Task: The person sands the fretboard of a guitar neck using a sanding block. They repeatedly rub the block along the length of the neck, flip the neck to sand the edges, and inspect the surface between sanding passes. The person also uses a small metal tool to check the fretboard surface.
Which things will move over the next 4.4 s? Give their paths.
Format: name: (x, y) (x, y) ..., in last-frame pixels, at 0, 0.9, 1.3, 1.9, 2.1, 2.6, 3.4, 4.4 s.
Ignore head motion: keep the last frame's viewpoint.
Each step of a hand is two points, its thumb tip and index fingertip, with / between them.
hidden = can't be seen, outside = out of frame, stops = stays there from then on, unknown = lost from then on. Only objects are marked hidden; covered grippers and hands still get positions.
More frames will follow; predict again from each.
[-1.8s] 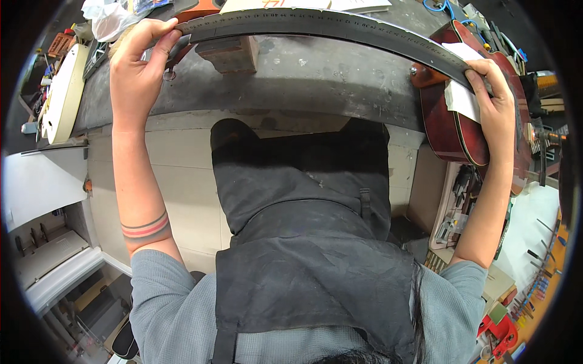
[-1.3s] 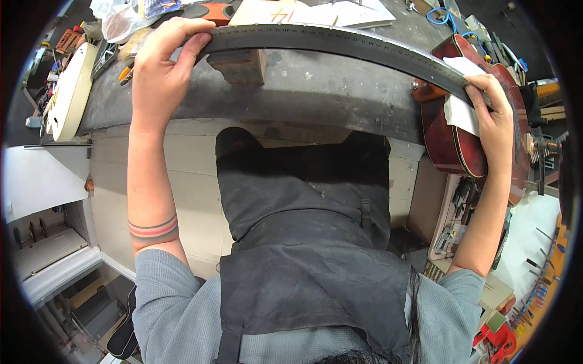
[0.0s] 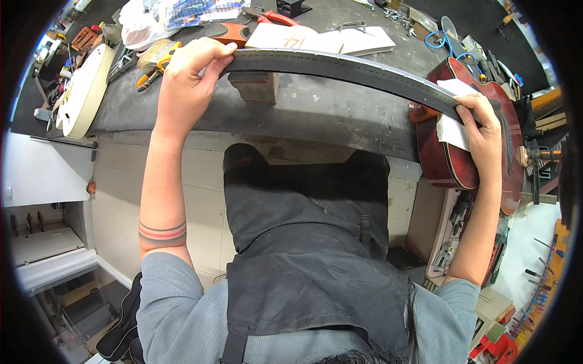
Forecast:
long steel ruler: (355, 64) outside (297, 22) (321, 10) stops
wooden sanding block: (281, 37) (281, 37) (281, 37) (304, 51) (305, 52) outside (286, 72) (368, 73)
left hand: (226, 58)/(230, 50) (160, 7)/outside (152, 70)/(161, 61) (277, 67)/(305, 41) (279, 69)/(302, 48) outside (268, 102)/(304, 73) (332, 109)/(364, 85)
right hand: (461, 108)/(461, 102) (388, 15)/(389, 12) (388, 30)/(385, 31) (467, 67)/(461, 44) (471, 85)/(466, 68) (409, 20)/(404, 10) (314, 133)/(319, 108) (372, 62)/(374, 50)

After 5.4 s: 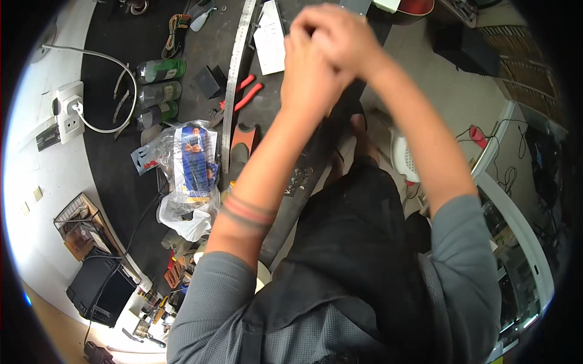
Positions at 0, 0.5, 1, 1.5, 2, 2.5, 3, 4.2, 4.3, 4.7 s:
wooden sanding block: (326, 47) (325, 56) (321, 67) (314, 80) (316, 83) (315, 82) (318, 79) (329, 45) (315, 89) (333, 33)
left hand: (342, 69)/(326, 42) (338, 76)/(324, 45) (332, 87)/(323, 61) (327, 97)/(317, 70) (327, 106)/(317, 77) (325, 103)/(315, 72) (331, 99)/(319, 67) (348, 63)/(334, 30) (327, 111)/(319, 79) (353, 53)/(334, 23)
right hand: (316, 38)/(303, 26) (311, 48)/(299, 37) (301, 64)/(292, 51) (300, 81)/(290, 70) (298, 82)/(288, 72) (298, 81)/(288, 70) (302, 74)/(290, 64) (315, 27)/(306, 24) (298, 98)/(291, 83) (318, 30)/(310, 22)

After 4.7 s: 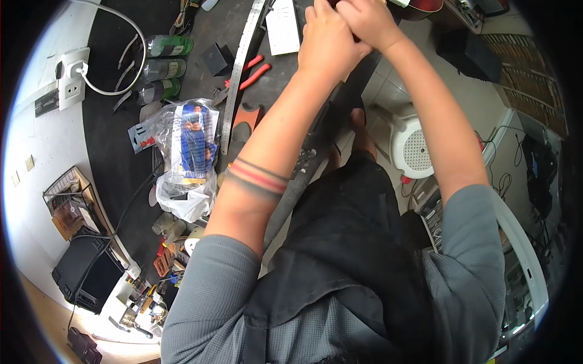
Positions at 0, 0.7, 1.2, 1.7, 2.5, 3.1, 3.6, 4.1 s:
wooden sanding block: (348, 20) (309, 107) (313, 98) (318, 85) (353, 25) (358, 9) (360, 4) (359, 2)
left hand: (364, 41)/(348, 12) (320, 134)/(313, 103) (322, 126)/(317, 96) (328, 113)/(323, 83) (361, 54)/(354, 23) (370, 35)/(364, 6) (368, 30)/(363, 2) (372, 28)/outside
right hand: (334, 15)/(327, 7) (287, 118)/(282, 106) (294, 106)/(288, 96) (299, 101)/(297, 85) (335, 22)/(328, 12) (341, 8)/(334, 1) outside outside

